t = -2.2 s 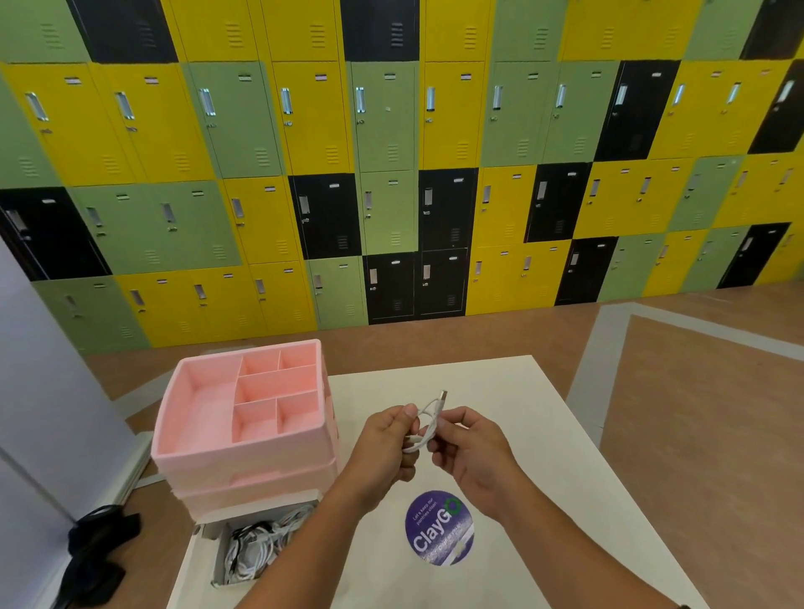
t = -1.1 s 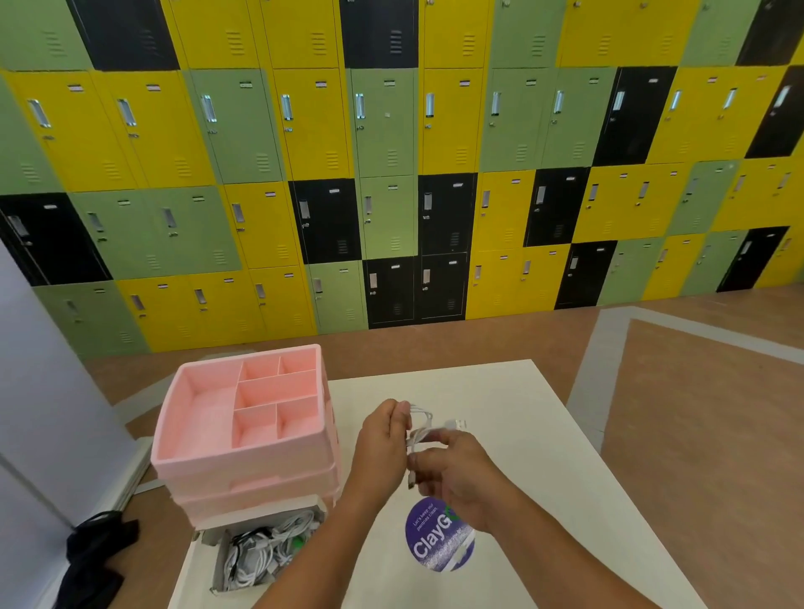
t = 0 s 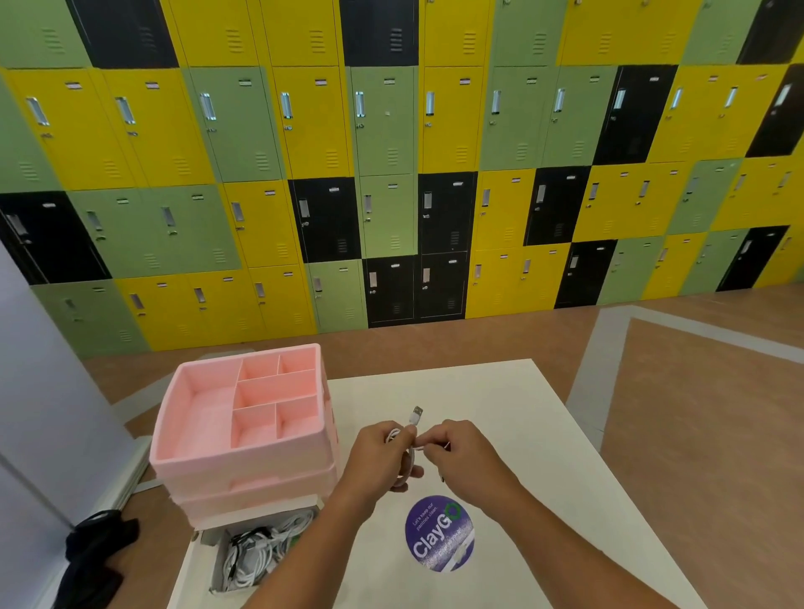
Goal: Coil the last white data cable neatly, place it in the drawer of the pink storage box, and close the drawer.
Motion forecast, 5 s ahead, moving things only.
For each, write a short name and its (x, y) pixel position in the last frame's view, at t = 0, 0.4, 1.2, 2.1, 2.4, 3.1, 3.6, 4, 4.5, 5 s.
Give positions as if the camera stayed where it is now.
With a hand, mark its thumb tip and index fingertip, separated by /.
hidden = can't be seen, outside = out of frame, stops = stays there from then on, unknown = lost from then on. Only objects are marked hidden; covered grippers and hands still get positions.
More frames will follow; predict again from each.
white data cable: (404, 448) (408, 453) (418, 453) (408, 444) (393, 447) (348, 450) (333, 477) (281, 564) (242, 550) (251, 552)
left hand: (408, 425)/(417, 445) (397, 422)/(406, 438) (413, 420)/(408, 424) (387, 439)/(385, 441) (370, 442)/(370, 444) (331, 442)/(339, 434) (323, 474)/(336, 471) (280, 549)/(291, 553) (238, 556)/(246, 544) (234, 560)/(250, 522)
right hand: (428, 440)/(408, 442) (435, 433)/(425, 438) (420, 457)/(423, 455) (435, 432)/(417, 439) (420, 434)/(403, 440) (376, 438)/(357, 441) (362, 461)/(344, 466) (308, 550)/(298, 556) (265, 543)/(260, 541) (279, 555)/(256, 528)

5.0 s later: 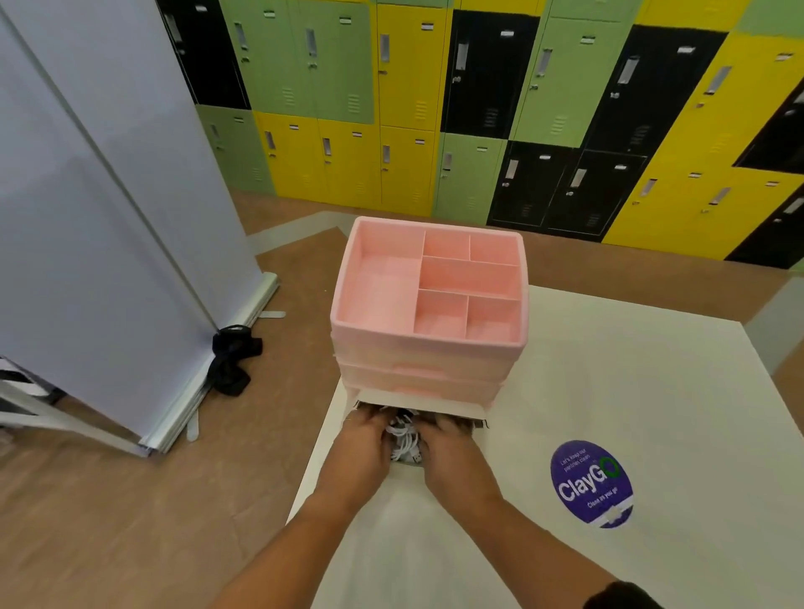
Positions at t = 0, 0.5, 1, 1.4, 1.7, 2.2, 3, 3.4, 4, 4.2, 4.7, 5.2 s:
white cardboard box with flip lid: (410, 429) (410, 429) (421, 434) (416, 438) (416, 431) (417, 434) (418, 438) stops
left hand: (385, 434)/(401, 404) (388, 427)/(394, 410) (366, 409)/(354, 412) (348, 422)/(369, 403) (357, 399)/(368, 383) (347, 446)/(368, 429) (393, 462)/(371, 420) (385, 453)/(373, 444) (380, 444)/(369, 450) (384, 444)/(369, 444) (384, 446)/(365, 452) (387, 446)/(369, 436)
right hand: (426, 445)/(405, 410) (441, 449)/(423, 433) (479, 424)/(473, 397) (482, 441)/(470, 431) (484, 420)/(472, 407) (467, 466)/(464, 439) (484, 453)/(467, 445) (480, 458)/(463, 446) (477, 453)/(464, 450) (482, 458)/(464, 455) stops

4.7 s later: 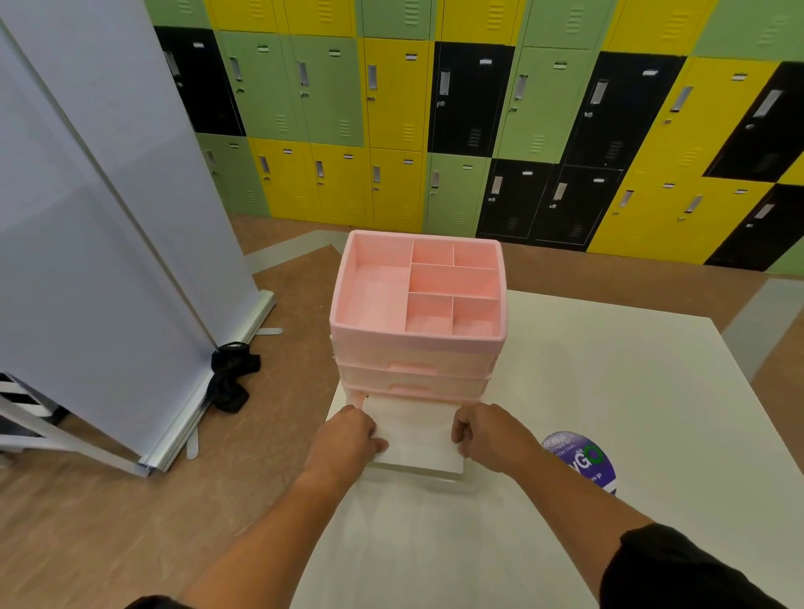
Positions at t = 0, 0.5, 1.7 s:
left hand: (382, 440)/(365, 447) (385, 441)/(368, 433) (392, 444)/(383, 420)
right hand: (472, 446)/(459, 445) (471, 451)/(457, 444) (459, 457)/(453, 426)

